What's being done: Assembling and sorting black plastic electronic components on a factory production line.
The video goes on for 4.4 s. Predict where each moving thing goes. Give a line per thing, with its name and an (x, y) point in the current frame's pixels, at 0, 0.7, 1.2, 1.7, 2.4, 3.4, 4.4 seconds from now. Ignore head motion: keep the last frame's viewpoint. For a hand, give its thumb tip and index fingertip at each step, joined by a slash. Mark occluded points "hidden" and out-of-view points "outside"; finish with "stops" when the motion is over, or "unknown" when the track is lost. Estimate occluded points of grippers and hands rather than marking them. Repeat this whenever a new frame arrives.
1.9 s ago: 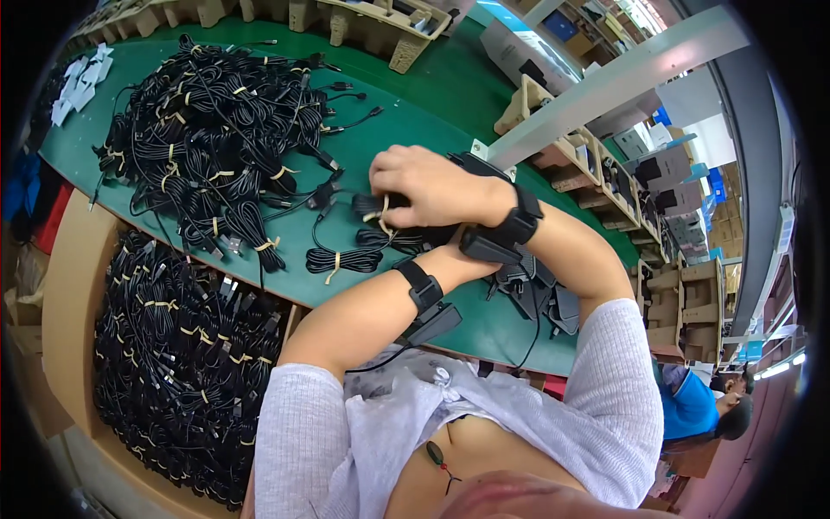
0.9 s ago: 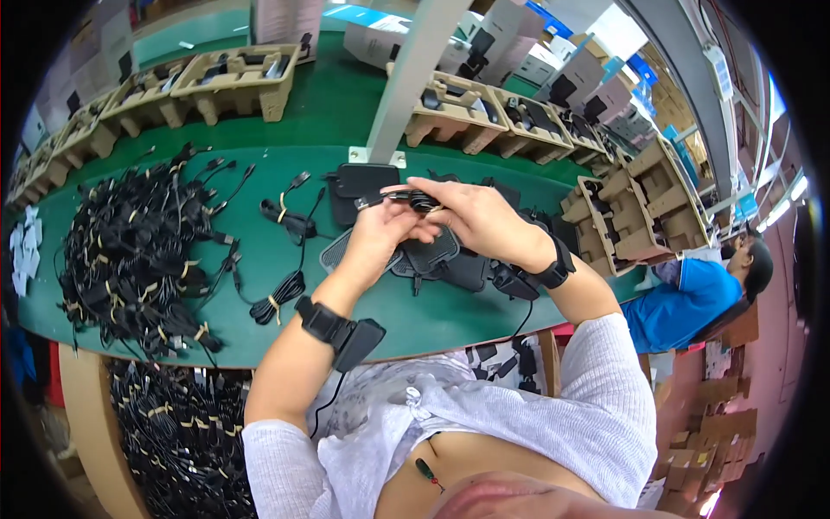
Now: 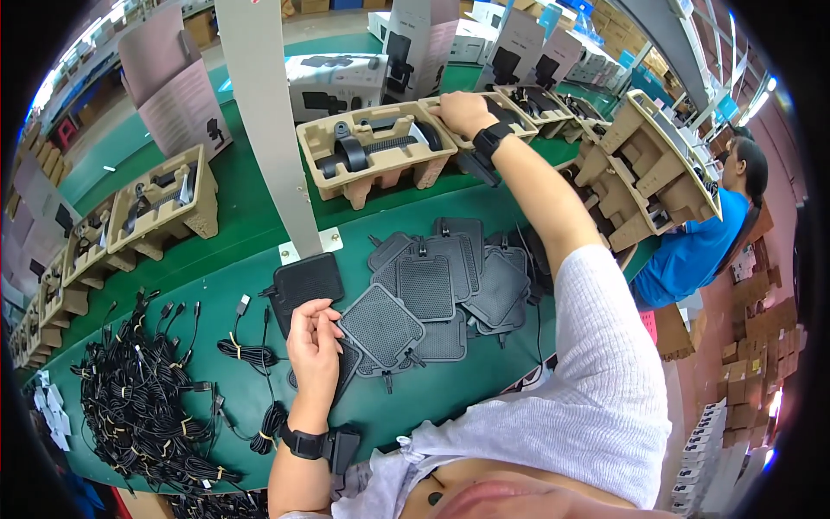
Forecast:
coiled black USB cable: (245, 352) (245, 352) (245, 352) (245, 352) (245, 352) (245, 352) (242, 280)
black square plastic pad: (309, 282) (309, 282) (309, 282) (300, 277) (467, 99) (461, 111) (461, 111)
left hand: (325, 314)/(327, 303) (332, 312)/(337, 303) (342, 318)/(349, 311) (329, 309)/(338, 307) (339, 317)/(349, 313) (346, 309)/(349, 304) (333, 295)/(329, 286)
right hand: (433, 113)/(446, 112) (456, 116)/(456, 115) (455, 120)/(456, 116) (338, 283)/(306, 275) (480, 70)/(473, 64) (301, 280)/(303, 273) (247, 274)/(250, 277)

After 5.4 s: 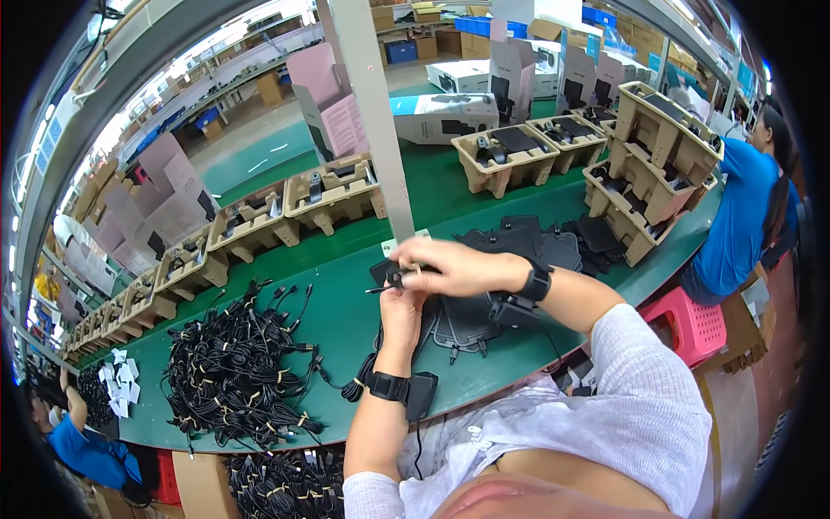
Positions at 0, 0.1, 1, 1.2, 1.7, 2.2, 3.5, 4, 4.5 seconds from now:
coiled black USB cable: (402, 275) (415, 292) (500, 142) (497, 149) hidden hidden hidden hidden hidden
left hand: (416, 273)/(416, 267) (430, 287)/(426, 270) (434, 290)/(435, 277) (434, 290)/(436, 279) (444, 291)/(445, 279) stops
right hand: (408, 282)/(407, 270) (424, 306)/(402, 279) (494, 133)/(501, 129) (496, 145)/(498, 139) (487, 141)/(490, 137) (499, 133)/(504, 135) (514, 136)/(519, 135) (516, 136)/(523, 136) (520, 123)/(527, 123)

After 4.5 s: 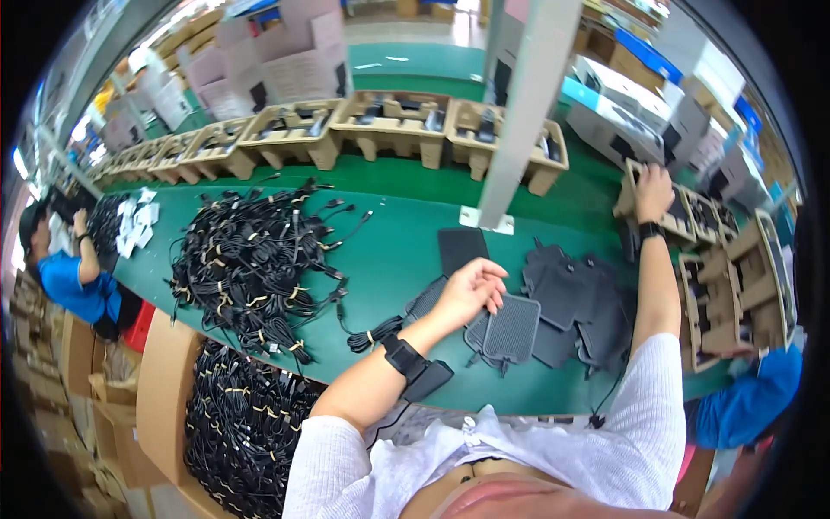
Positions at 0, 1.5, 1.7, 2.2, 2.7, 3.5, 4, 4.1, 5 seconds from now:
coiled black USB cable: (375, 335) (375, 335) (375, 335) (375, 335) (375, 335) (394, 239) (529, 218) (494, 275) hidden
black square plastic pad: hidden (521, 277) (535, 202) (556, 133) (573, 156) stops
left hand: (495, 283)/(504, 275) (506, 282)/(515, 289) (498, 274)/(507, 278) (505, 283)/(514, 285) (519, 282)/(526, 284) (531, 275)/(543, 265) (493, 246)/(501, 250) (504, 265)/(511, 256) (507, 274)/(512, 264)
right hand: (645, 167)/(651, 170) (512, 291)/(504, 269) (543, 225)/(548, 220) (561, 136)/(573, 141) (507, 235)/(513, 228) (395, 250)/(391, 239) (527, 228)/(518, 219) (501, 283)/(494, 257) (557, 136)/(561, 139)

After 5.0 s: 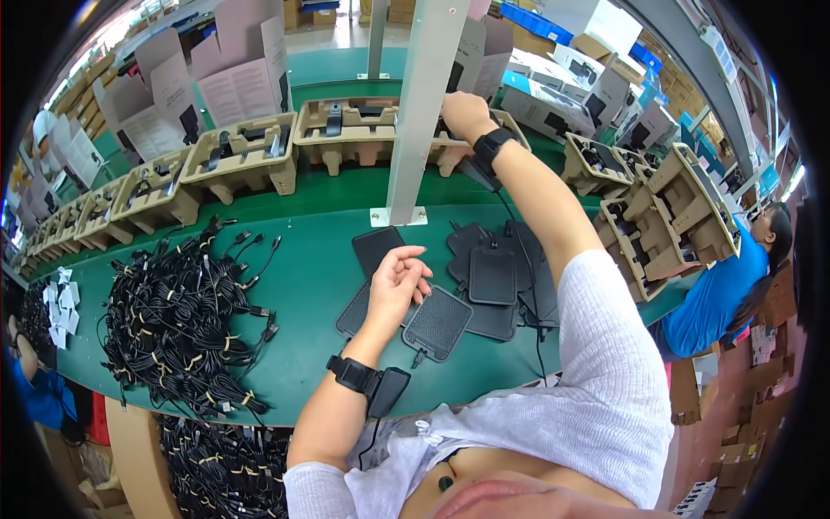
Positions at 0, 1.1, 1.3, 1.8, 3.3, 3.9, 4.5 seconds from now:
right hand: (443, 108)/(448, 111) (432, 106)/(438, 104) (431, 107)/(440, 105) (445, 115)/(447, 110) (399, 294)/(396, 279) (401, 163)/(402, 157) (373, 203)/(372, 198)

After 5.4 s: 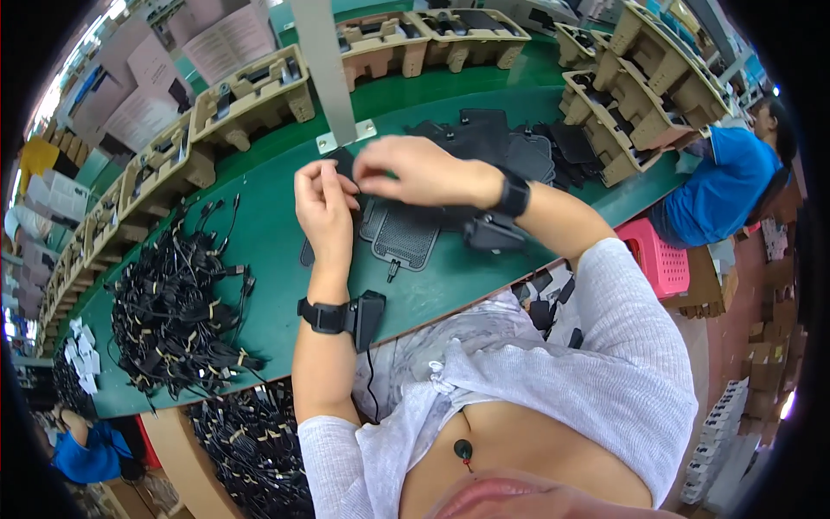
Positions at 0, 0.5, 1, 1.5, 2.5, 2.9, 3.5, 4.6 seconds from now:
black square plastic pad: (406, 235) (406, 235) (406, 235) (406, 235) (406, 235) (404, 220) (402, 232) (450, 19)
black square plastic pad: (340, 166) (340, 166) (340, 166) (340, 166) (340, 166) (352, 161) (320, 176) (320, 176)
left hand: (332, 164)/(338, 165) (323, 159)/(337, 158) (371, 163)/(363, 159) (341, 140)/(343, 145) (306, 164)/(310, 165) (349, 163)/(350, 161) (377, 187)/(379, 165) (369, 176)/(370, 175)
right hand: (369, 184)/(365, 173) (382, 308)/(337, 317) (376, 320)/(339, 302) (380, 288)/(349, 309) (416, 250)/(385, 207) (439, 243)/(398, 211) (415, 241)/(399, 184) (466, 9)/(470, 1)

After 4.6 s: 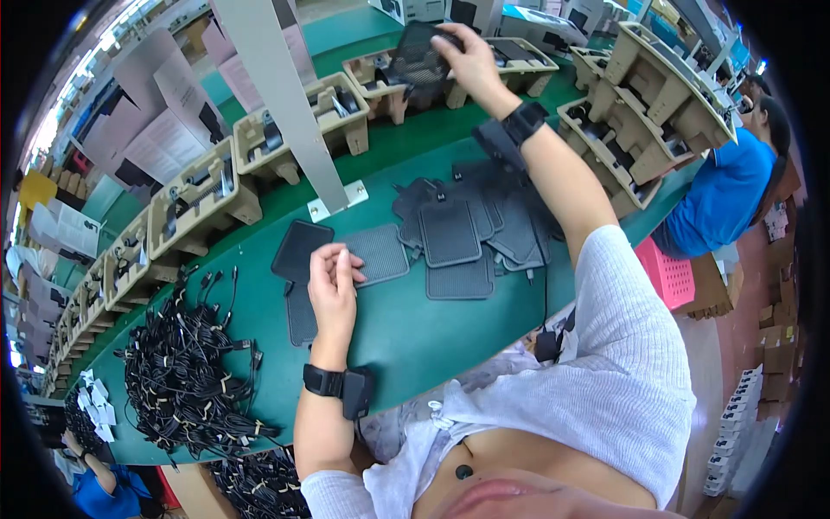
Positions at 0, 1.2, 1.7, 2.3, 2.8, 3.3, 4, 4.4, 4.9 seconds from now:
coiled black USB cable: hidden hidden hidden (218, 331) (233, 294) (277, 213) (343, 229) (380, 275) hidden
black square plastic pad: (423, 54) hidden (410, 67) hidden hidden hidden hidden hidden hidden
left hand: (351, 250)/(353, 246) (363, 270)/(364, 265) (375, 255)/(372, 248) (399, 256)/(386, 227) (383, 245)/(385, 236) (321, 235)/(321, 206) (324, 231)/(348, 219) (370, 243)/(390, 254) (358, 253)/(356, 251)
right hand: (441, 40)/(445, 28) (421, 39)/(423, 40) (330, 236)/(318, 230) (208, 335)/(207, 312) (245, 284)/(231, 279) (291, 217)/(270, 201) (330, 210)/(320, 196) (385, 292)/(335, 257) (439, 54)/(446, 51)

